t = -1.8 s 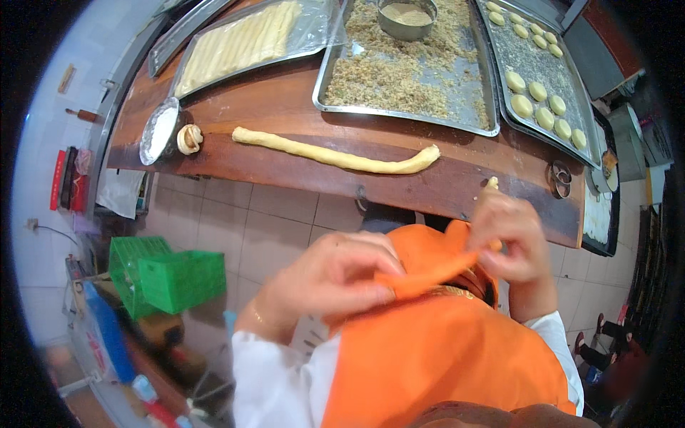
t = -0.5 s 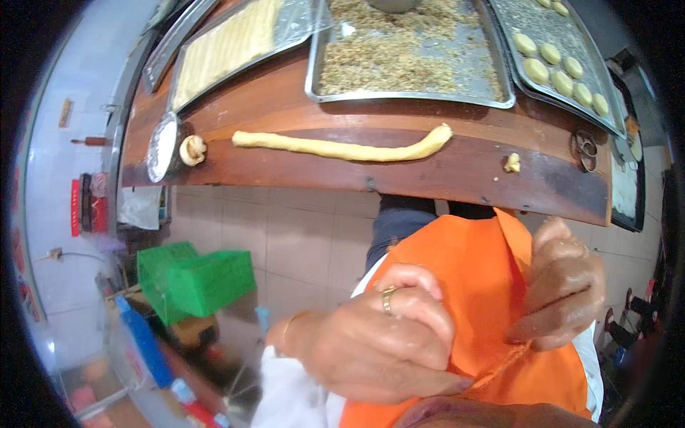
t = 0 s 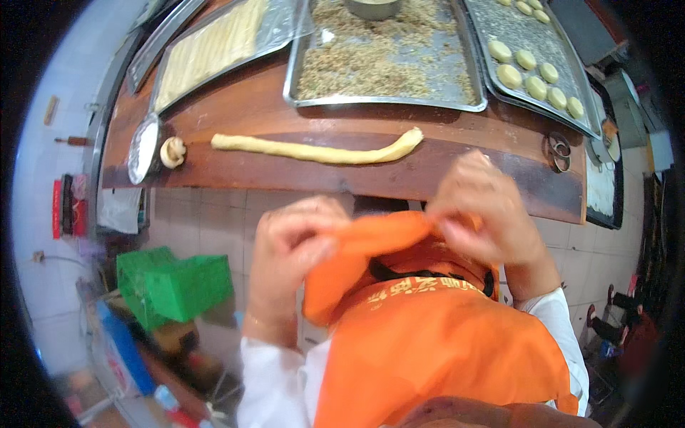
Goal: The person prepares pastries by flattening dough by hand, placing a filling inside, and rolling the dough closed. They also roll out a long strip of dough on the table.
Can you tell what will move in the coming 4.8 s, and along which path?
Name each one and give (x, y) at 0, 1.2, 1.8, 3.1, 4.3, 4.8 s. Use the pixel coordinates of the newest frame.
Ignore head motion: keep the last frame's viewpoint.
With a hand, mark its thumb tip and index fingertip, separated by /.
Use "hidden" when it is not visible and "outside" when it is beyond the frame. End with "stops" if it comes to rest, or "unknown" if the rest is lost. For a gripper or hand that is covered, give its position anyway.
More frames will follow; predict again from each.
long dough strip: (319, 154) (319, 154) (316, 154) (307, 151) (304, 151) (301, 153)
left hand: (338, 247)/(347, 234) (295, 209)/(294, 198) (385, 157)/(387, 146) (413, 159)/(415, 150) (382, 152)/(385, 137) (365, 162)/(365, 144)
right hand: (443, 221)/(441, 219) (374, 210)/(374, 208) (404, 149)/(400, 132) (417, 164)/(418, 139) (448, 156)/(448, 150) (378, 162)/(378, 138)

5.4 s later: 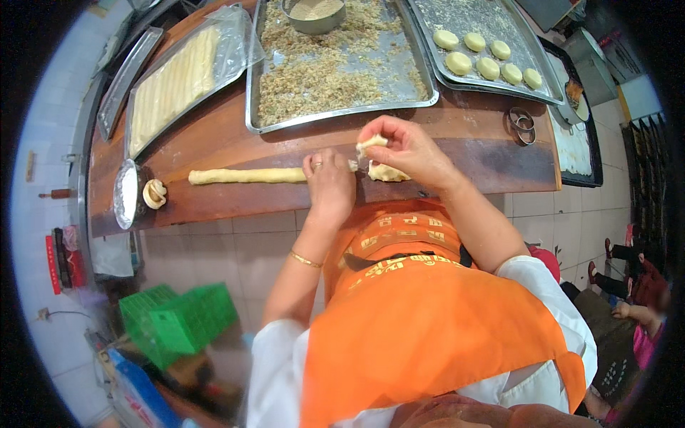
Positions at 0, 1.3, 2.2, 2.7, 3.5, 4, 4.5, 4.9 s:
dough piece for pastry: (386, 171) (401, 179) (402, 175) (384, 158) (336, 158) (340, 159) (337, 158) (332, 138)
handful of crumbly filling: hidden hidden hidden hidden hidden hidden (351, 52) (364, 64)
left hand: (344, 171)/(343, 160) (423, 148)/(429, 114) (385, 163)/(392, 141) (380, 156)/(383, 144) (316, 147)/(329, 132) (320, 146)/(334, 134) (321, 144)/(334, 131) (316, 122)/(326, 113)
right hand: (366, 152)/(359, 145) (429, 171)/(434, 162) (407, 156)/(417, 148) (384, 95)/(381, 86) (322, 74)/(330, 71) (331, 40)/(340, 57) (355, 24)/(338, 40) (356, 31)/(354, 53)

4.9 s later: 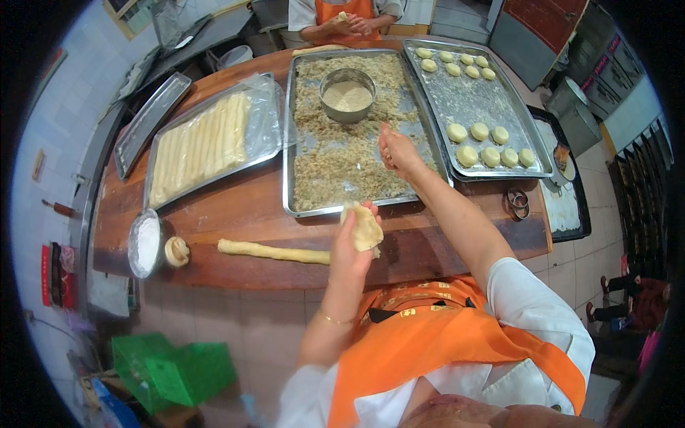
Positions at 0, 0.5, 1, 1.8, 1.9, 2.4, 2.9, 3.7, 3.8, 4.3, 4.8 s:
dough piece for pastry: (365, 228) (367, 224) (368, 180) (363, 174) (365, 170) (362, 183) (370, 186) (375, 193) (374, 191) (378, 196) (384, 207)
handful of crumbly filling: (387, 156) (379, 163) (369, 170) (366, 177) (366, 178) (364, 182) hidden hidden hidden hidden hidden
left hand: (349, 211)/(356, 202) (352, 206)/(360, 198) (349, 168)/(360, 160) (357, 168)/(361, 163) (356, 162)/(367, 159) (339, 165)/(350, 163) (346, 162)/(359, 165) (351, 173)/(365, 169) (348, 171)/(364, 168) (363, 178)/(370, 177) (360, 190)/(376, 183)
right hand: (383, 125)/(379, 145) (393, 129)/(385, 146) (368, 174)/(361, 153) (369, 180)/(366, 168) (371, 178)/(369, 166) (376, 172)/(370, 166) (367, 185)/(359, 159) (374, 197)/(363, 164) (374, 197)/(361, 165) (376, 208)/(360, 179) (382, 223)/(364, 191)

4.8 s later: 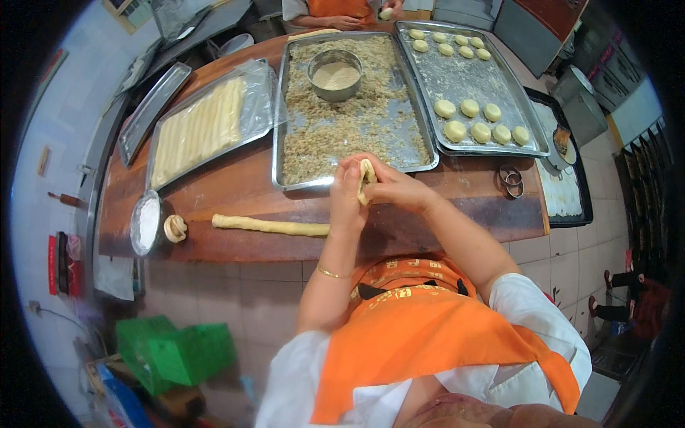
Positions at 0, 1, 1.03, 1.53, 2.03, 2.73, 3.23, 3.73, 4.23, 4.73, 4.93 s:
dough piece for pastry: (366, 179) (387, 184) (385, 187) (398, 193) (405, 197) (401, 199) (402, 191) stops
left hand: (341, 161)/(359, 156) (367, 182)/(386, 170) (366, 181)/(385, 170) (375, 185)/(400, 179) (374, 185)/(403, 180) (379, 183)/(405, 177) (392, 185)/(409, 176) (391, 187)/(407, 182) (400, 193)/(405, 187) (409, 196)/(400, 179) (403, 197)/(396, 183)
right hand: (362, 194)/(345, 163) (371, 199)/(354, 166) (372, 197)/(355, 166) (391, 188)/(363, 176) (397, 189)/(366, 174) (399, 186)/(368, 180) (415, 159)/(373, 177) (418, 159)/(372, 159) (416, 153)/(378, 181) (419, 157)/(375, 175) (420, 148)/(379, 168)

